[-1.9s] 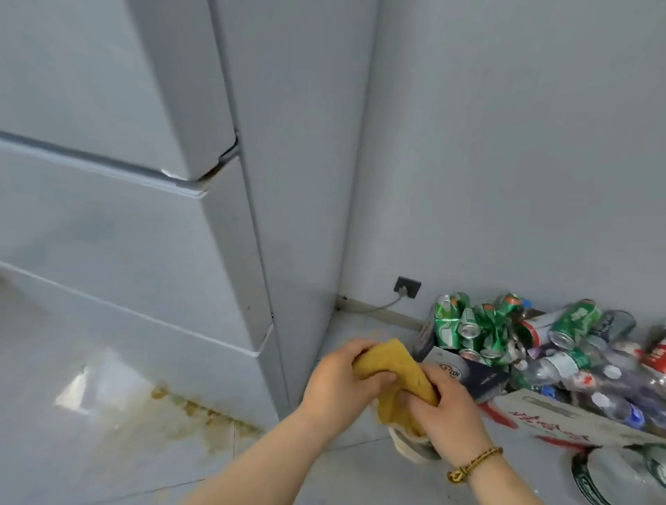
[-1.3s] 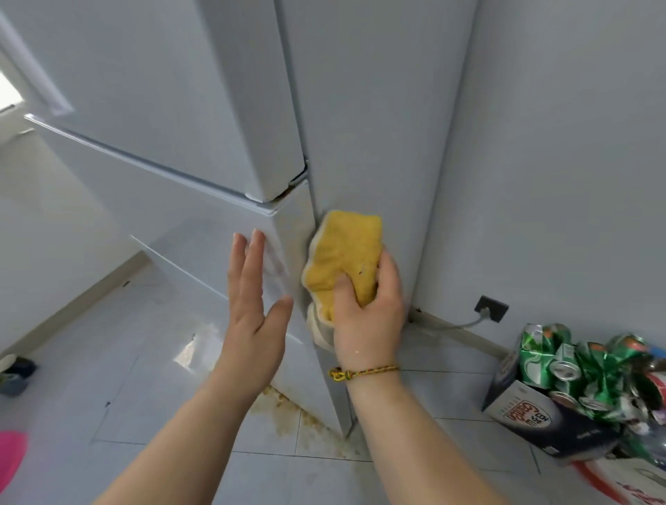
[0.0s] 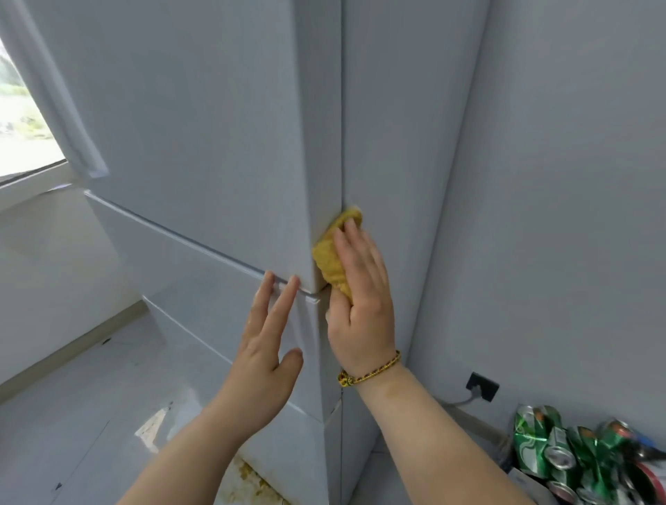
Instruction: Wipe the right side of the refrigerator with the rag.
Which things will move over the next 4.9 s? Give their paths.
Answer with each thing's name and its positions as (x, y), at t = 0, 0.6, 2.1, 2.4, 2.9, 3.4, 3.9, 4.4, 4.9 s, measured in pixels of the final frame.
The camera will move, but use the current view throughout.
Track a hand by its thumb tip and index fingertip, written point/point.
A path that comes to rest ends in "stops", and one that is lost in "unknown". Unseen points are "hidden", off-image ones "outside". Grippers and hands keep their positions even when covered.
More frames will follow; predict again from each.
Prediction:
yellow cleaning rag: (335, 253) (328, 308) (332, 434) (337, 437) (339, 449) (327, 451) (329, 464) (329, 489) outside
left hand: (296, 343)/(299, 279) (289, 344)/(301, 278) (298, 443)/(307, 394) (316, 460)/(319, 417) (309, 435)/(312, 422) (304, 463)/(302, 432) outside/(306, 472) (319, 499)/(314, 468) outside/(314, 495)
right hand: (341, 272)/(340, 220) (323, 335)/(322, 274) (330, 447)/(334, 402) (337, 450)/(333, 407) (332, 442)/(330, 413) (323, 451)/(327, 427) (322, 464)/(331, 442) (322, 489)/(339, 476) outside/(337, 493)

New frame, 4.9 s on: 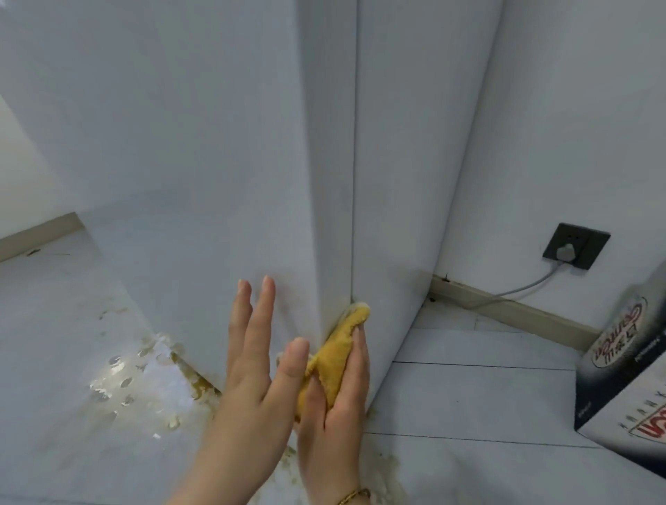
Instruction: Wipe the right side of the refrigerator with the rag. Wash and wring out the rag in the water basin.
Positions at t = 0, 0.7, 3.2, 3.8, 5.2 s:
yellow cleaning rag: (331, 359) (330, 438) hidden hidden hidden
left hand: (317, 346)/(280, 276) (312, 360)/(289, 302) unknown
right hand: (302, 371)/(348, 321) (329, 439)/(356, 399) unknown

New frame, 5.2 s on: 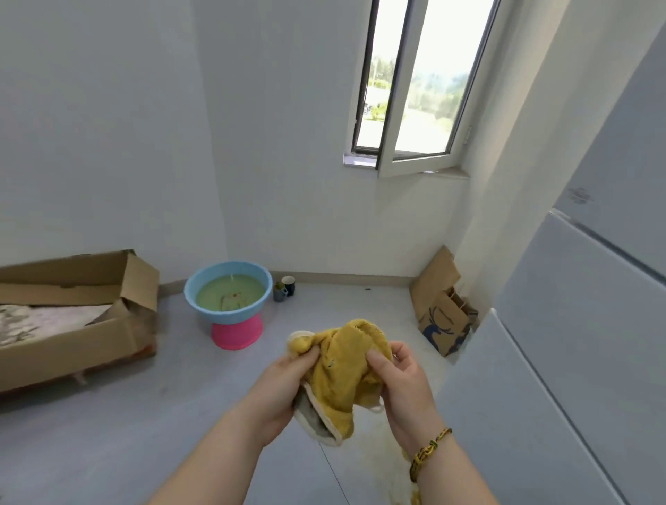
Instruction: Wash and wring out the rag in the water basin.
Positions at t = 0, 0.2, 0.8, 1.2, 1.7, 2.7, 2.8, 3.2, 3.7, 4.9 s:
yellow cleaning rag: (339, 375) (290, 340) (235, 235) (198, 213) (210, 244) (229, 299) (229, 300) (230, 301) (227, 291) (228, 310)
left hand: (323, 344)/(341, 346) (270, 308)/(283, 301) (232, 219)/(232, 212) (200, 206)/(196, 201) (206, 239)/(206, 234) (229, 297)/(229, 284) (229, 300)/(228, 287) (228, 293)/(213, 286) (220, 284)/(219, 287) (221, 299)/(217, 302)
right hand: (363, 351)/(369, 353) (313, 315)/(317, 311) (235, 221)/(232, 214) (199, 212)/(201, 197) (215, 243)/(217, 239) (230, 296)/(228, 285) (229, 298)/(229, 288) (232, 292)/(241, 284) (227, 279)/(229, 280) (240, 300)/(240, 302)

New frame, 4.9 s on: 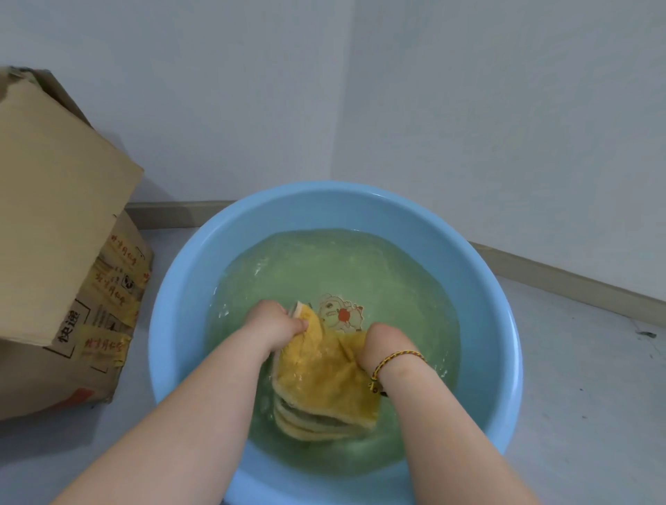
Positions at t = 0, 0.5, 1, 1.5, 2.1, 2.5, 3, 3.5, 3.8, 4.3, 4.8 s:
yellow cleaning rag: (325, 375) (336, 293) (332, 270) (329, 279) (337, 311) (330, 326) (359, 336) (359, 289) (318, 307) (326, 325) (337, 309)
left hand: (307, 323)/(292, 332) (330, 233)/(347, 254) (300, 213)/(327, 228) (340, 226)/(322, 233) (326, 226)/(324, 261) (357, 355)/(372, 309) (343, 333)/(352, 305) (382, 260)/(333, 245) (324, 256)/(317, 256) (326, 250)/(315, 280) (337, 241)/(329, 257)
right hand: (372, 345)/(365, 344) (343, 282)/(335, 266) (303, 319)/(362, 230) (347, 309)/(341, 280) (320, 345)/(338, 329) (351, 313)/(350, 301) (355, 348)/(369, 343) (362, 302)/(374, 292) (319, 343)/(333, 328) (293, 368)/(316, 368) (316, 351)/(338, 355)

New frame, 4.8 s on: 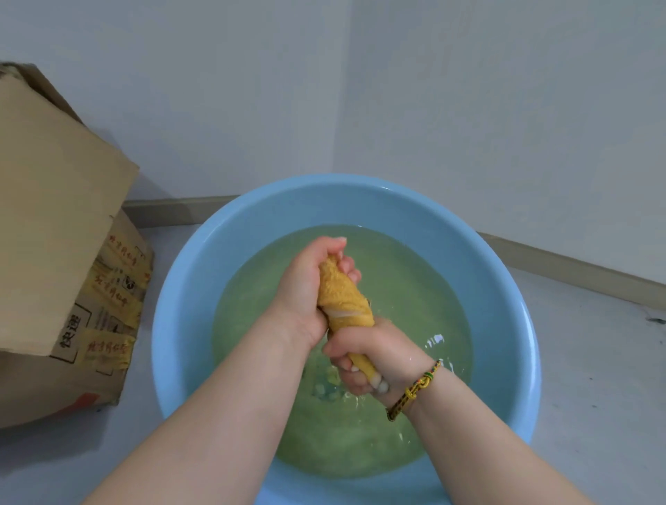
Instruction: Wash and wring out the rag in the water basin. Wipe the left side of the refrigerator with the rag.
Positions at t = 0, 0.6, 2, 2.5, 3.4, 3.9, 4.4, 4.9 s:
yellow cleaning rag: (347, 312) (363, 240) hidden hidden hidden hidden hidden hidden
left hand: (344, 239)/(337, 258) (353, 202)/(376, 210) unknown
right hand: (326, 357)/(350, 362) (370, 251)/(394, 232) unknown

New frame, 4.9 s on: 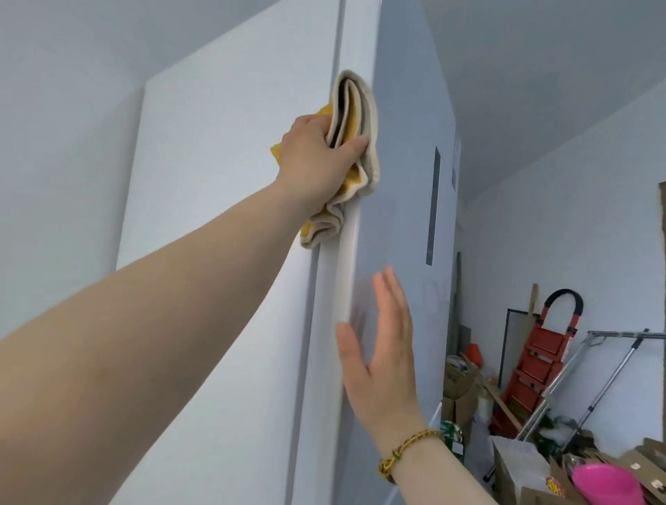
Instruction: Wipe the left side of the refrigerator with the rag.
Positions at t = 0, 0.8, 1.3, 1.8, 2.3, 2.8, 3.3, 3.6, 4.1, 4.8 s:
yellow cleaning rag: (338, 154) (354, 35) (356, 33) (334, 134) (309, 315) (300, 448) outside outside outside outside
left hand: (369, 135)/(353, 152) (378, 3)/(376, 9) (377, 31)/(374, 13) (322, 136)/(348, 118) (309, 337)/(330, 311) (297, 496)/(320, 436) outside outside outside outside
right hand: (332, 322)/(358, 276) (335, 266)/(359, 202) (350, 275)/(350, 213) (357, 283)/(351, 228) (359, 279)/(358, 228) (348, 268)/(355, 231) (338, 379)/(355, 330) outside/(343, 502) outside outside/(355, 504)

